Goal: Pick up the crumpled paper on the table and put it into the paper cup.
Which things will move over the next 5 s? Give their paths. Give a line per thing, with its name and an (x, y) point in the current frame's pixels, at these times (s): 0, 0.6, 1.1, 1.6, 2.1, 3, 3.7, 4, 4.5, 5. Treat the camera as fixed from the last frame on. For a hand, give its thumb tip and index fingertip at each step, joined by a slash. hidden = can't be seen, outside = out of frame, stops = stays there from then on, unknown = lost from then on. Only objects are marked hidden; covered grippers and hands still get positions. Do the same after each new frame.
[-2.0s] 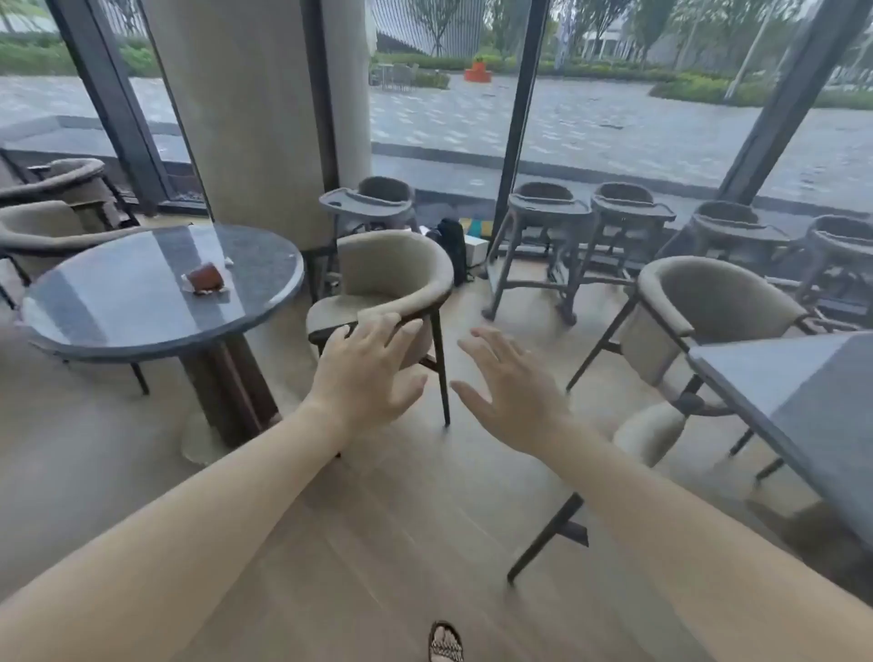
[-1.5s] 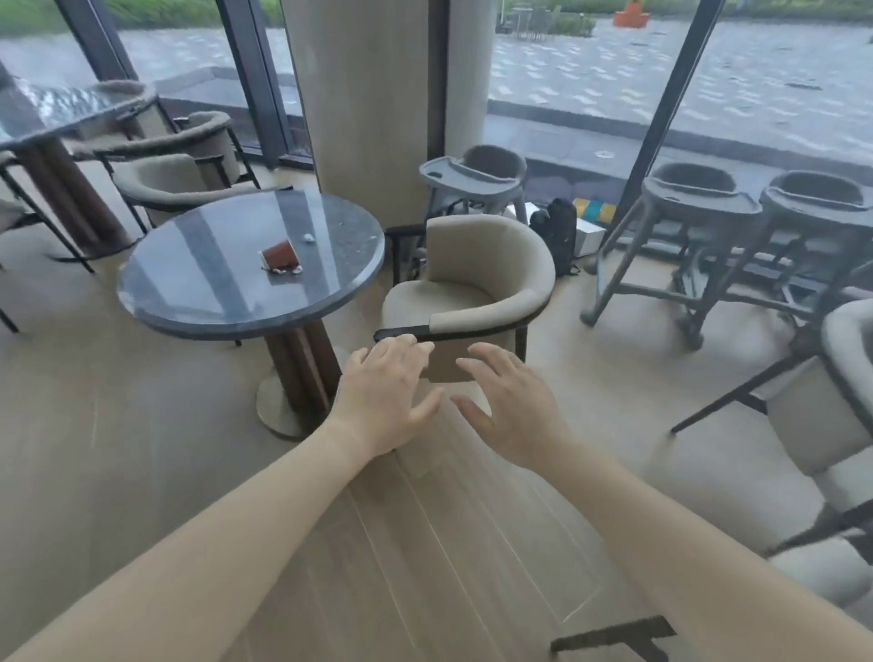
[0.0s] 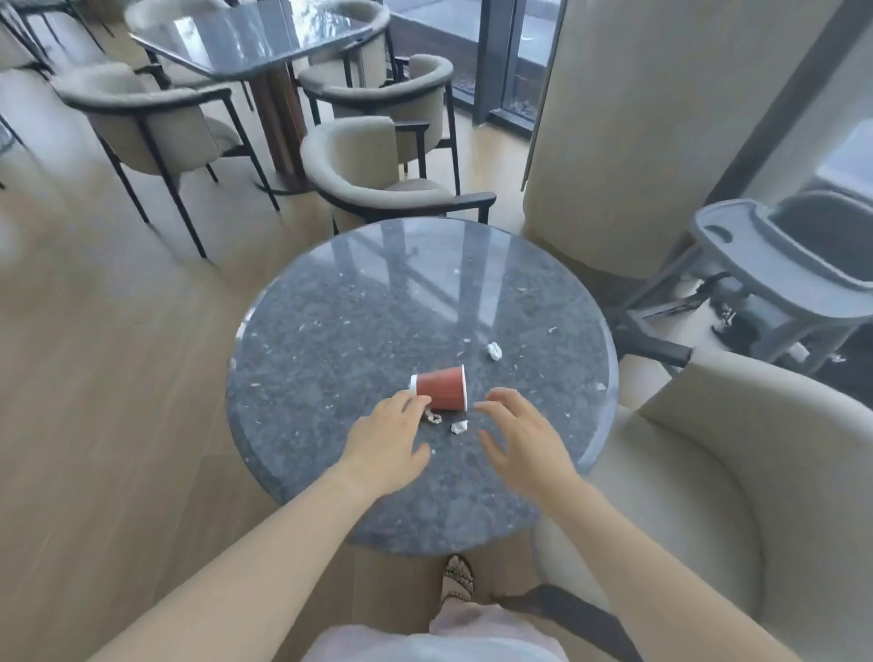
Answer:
red paper cup: (441, 389) (456, 387) (415, 362) (387, 362) (367, 360) (344, 352) (345, 354) (344, 355) (387, 349) (422, 342)
small crumpled paper scrap: (460, 427) (460, 427) (460, 427) (446, 416) (432, 405) (407, 402) (382, 383) (374, 391) (398, 320) hidden
twisted crumpled paper scrap: (432, 416) (432, 416) (432, 416) (432, 416) (432, 416) (432, 416) (374, 385) (371, 392) (395, 317) hidden
left hand: (431, 438)/(427, 390) (446, 399)/(455, 349) (418, 375)/(400, 355) (378, 367)/(372, 364) (362, 364)/(353, 364) (336, 358)/(330, 353) (327, 366)/(329, 346) (322, 365)/(325, 350) (370, 352)/(371, 351) (409, 351)/(411, 315)
right hand: (484, 434)/(478, 408) (484, 409)/(482, 389) (462, 414)/(459, 391) (460, 419)/(447, 418) (424, 407)/(422, 395) (404, 412)/(400, 389) (383, 390)/(378, 371) (383, 388)/(381, 390) (398, 325)/(402, 325) (442, 337)/(444, 326)

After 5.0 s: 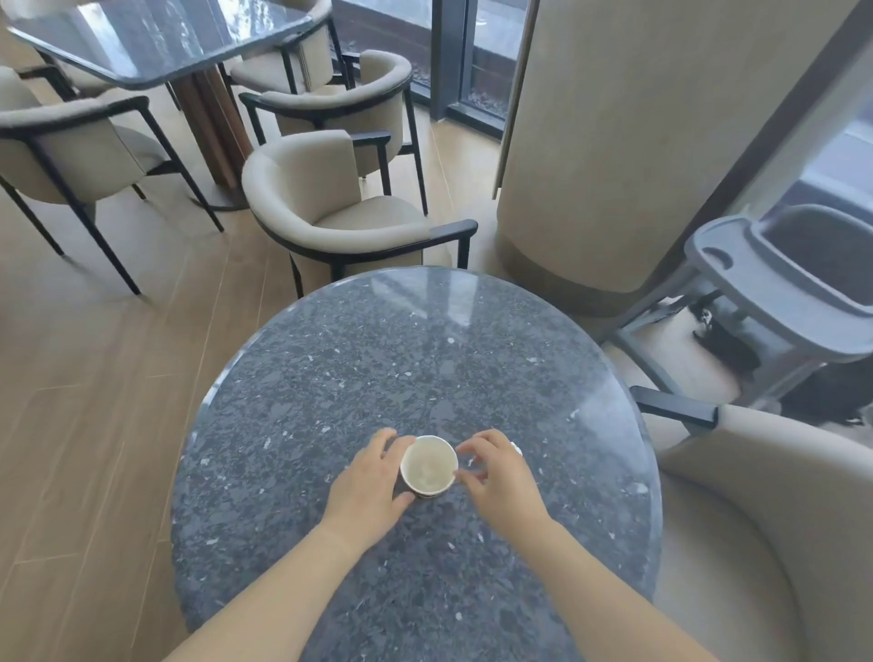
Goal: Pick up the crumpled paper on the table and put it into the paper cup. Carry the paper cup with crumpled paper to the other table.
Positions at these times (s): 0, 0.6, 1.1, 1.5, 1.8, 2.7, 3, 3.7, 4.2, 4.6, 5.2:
red paper cup: (428, 465) (451, 446) (454, 449) (433, 475) (383, 517) outside outside outside outside outside outside
crumpled white paper ball: (516, 448) (512, 459) (482, 417) hidden hidden hidden hidden hidden hidden hidden hidden
left hand: (415, 490)/(412, 437) (453, 467)/(448, 422) (460, 470)/(453, 422) (451, 495)/(427, 443) (411, 539)/(378, 480) outside outside outside outside outside outside
right hand: (458, 469)/(458, 452) (510, 466)/(499, 444) (477, 427)/(471, 397) (464, 471)/(442, 452) (410, 527)/(398, 515) outside outside outside outside outside outside

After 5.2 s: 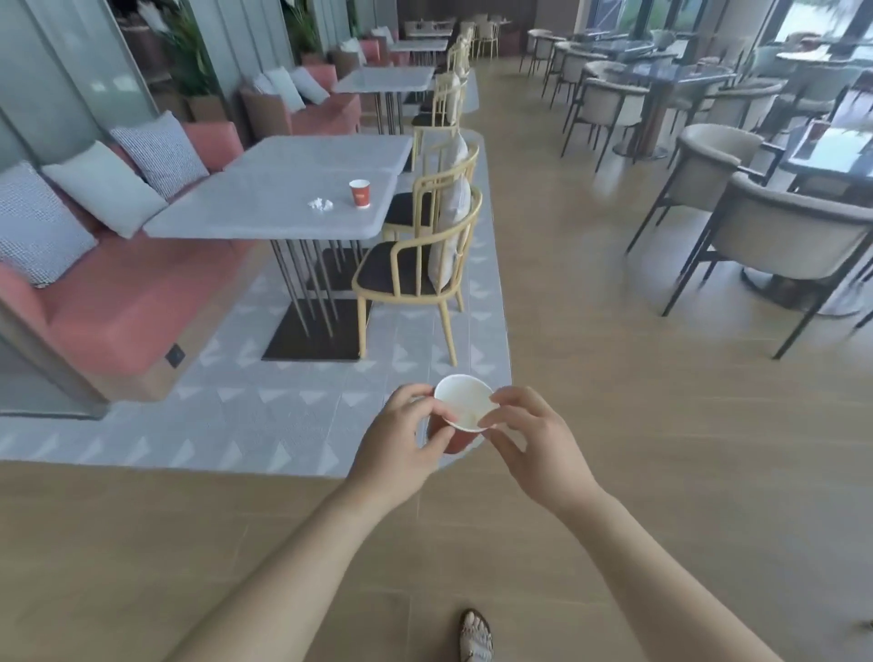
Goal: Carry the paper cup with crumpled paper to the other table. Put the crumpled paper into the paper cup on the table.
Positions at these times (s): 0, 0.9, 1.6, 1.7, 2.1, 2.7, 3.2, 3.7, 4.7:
red paper cup: (460, 412) (374, 266) (287, 207) (285, 202) (286, 180) (288, 186) (287, 183) (295, 187) (298, 184)
left hand: (450, 429)/(456, 423) (375, 275)/(373, 273) (283, 211)/(283, 208) (281, 205)/(282, 202) (282, 182)/(281, 179) (281, 188)/(283, 185) (273, 187)/(282, 186) (291, 191)/(302, 180) (300, 187)/(303, 178)
right hand: (491, 434)/(484, 427) (390, 274)/(384, 269) (298, 207)/(293, 203) (295, 201)/(290, 199) (295, 182)/(291, 179) (292, 188)/(291, 189) (292, 188)/(290, 188) (315, 190)/(312, 185) (322, 190)/(317, 190)

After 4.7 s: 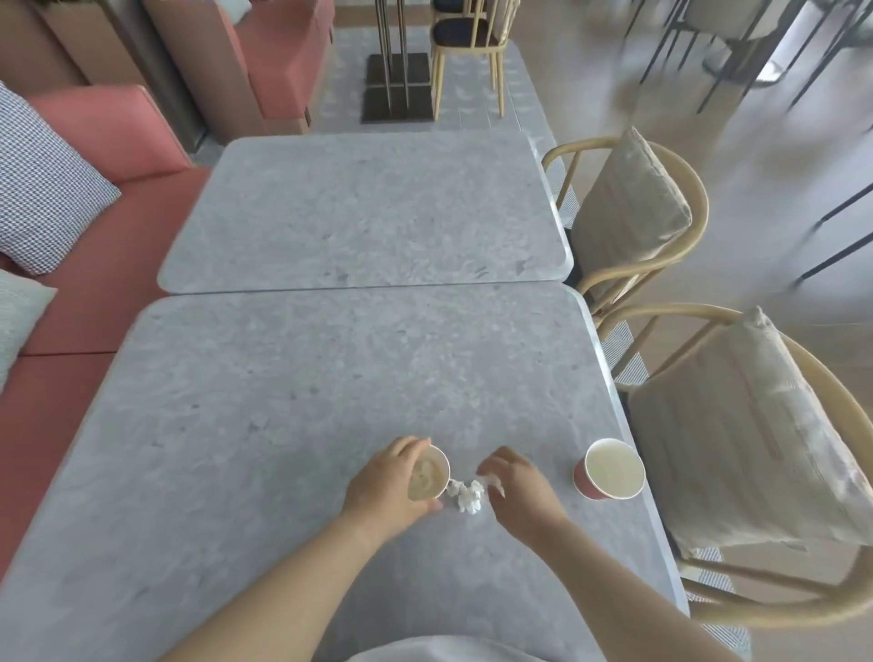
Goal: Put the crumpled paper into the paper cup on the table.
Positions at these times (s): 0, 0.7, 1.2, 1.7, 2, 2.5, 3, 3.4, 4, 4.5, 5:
red paper cup: (428, 472) (423, 469) (413, 451) (409, 456) (419, 464) (420, 466) (484, 447) (613, 425) (613, 471) (606, 484) (617, 504)
red paper cup: (610, 471) (610, 471) (610, 471) (610, 471) (610, 471) (610, 471) (610, 471) (608, 474) (599, 485) (587, 497) (591, 524)
crumpled white paper clump: (468, 497) (468, 497) (461, 488) (475, 486) (467, 447) (422, 470) hidden hidden hidden hidden hidden
left hand: (443, 499)/(429, 432) (427, 493)/(413, 428) (418, 473)/(404, 420) (413, 481)/(402, 423) (426, 489)/(415, 429) (420, 493)/(407, 432) (492, 472)/(491, 419) (623, 460)/(622, 388) (625, 500)/(621, 439) (619, 517)/(609, 450) (625, 543)/(619, 463)
right hand: (499, 483)/(477, 472) (456, 462)/(445, 440) (460, 491)/(446, 468) (476, 481)/(463, 482) (453, 446)/(444, 440) (442, 467)/(433, 452) (553, 481)/(544, 460) (638, 484)/(635, 456) (641, 492)/(637, 459) (613, 513)/(613, 502) (620, 538)/(626, 524)

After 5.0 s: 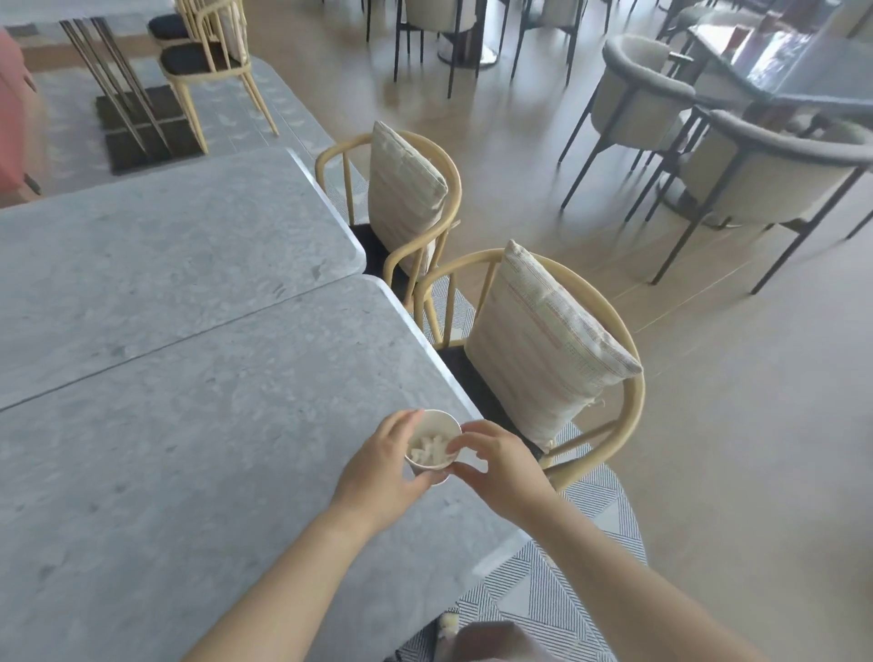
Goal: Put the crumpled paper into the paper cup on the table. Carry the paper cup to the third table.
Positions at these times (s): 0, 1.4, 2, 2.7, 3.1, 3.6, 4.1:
red paper cup: (432, 441) outside outside outside outside (830, 103) (732, 44)
red paper cup: (434, 468) outside outside outside outside (808, 136) (719, 74)
left hand: (445, 468)/(423, 407) outside outside outside outside (825, 113)/(828, 109) (730, 51)/(730, 49)
right hand: (445, 467)/(446, 453) outside outside outside outside (854, 114)/(846, 101) (752, 49)/(742, 49)

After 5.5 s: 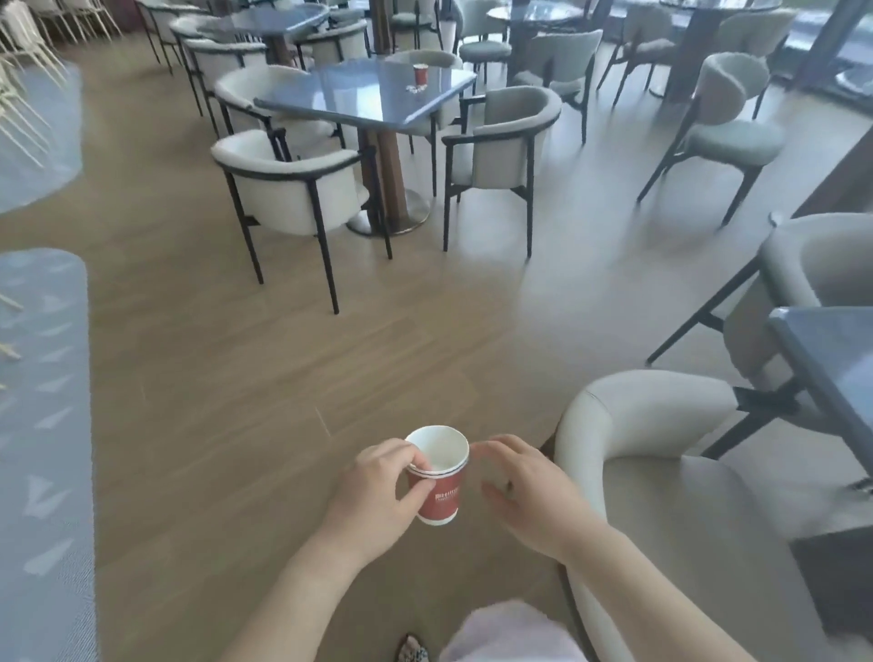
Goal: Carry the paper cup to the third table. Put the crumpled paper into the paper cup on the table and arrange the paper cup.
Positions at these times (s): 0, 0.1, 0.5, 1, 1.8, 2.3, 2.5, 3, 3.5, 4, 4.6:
red paper cup: (438, 452) (440, 407) (491, 272) (574, 201) (733, 201) outside outside outside outside outside outside
red paper cup: (438, 494) (440, 445) (485, 293) (568, 216) (709, 206) (871, 271) outside outside outside outside outside
left hand: (429, 479)/(426, 475) (434, 428)/(431, 425) (482, 283)/(482, 279) (564, 212)/(565, 208) (715, 201)/(721, 200) outside outside outside outside outside outside
right hand: (489, 478)/(462, 447) (488, 435)/(463, 408) (515, 291)/(509, 276) (579, 218)/(585, 207) (726, 220)/(746, 218) outside outside outside outside outside outside

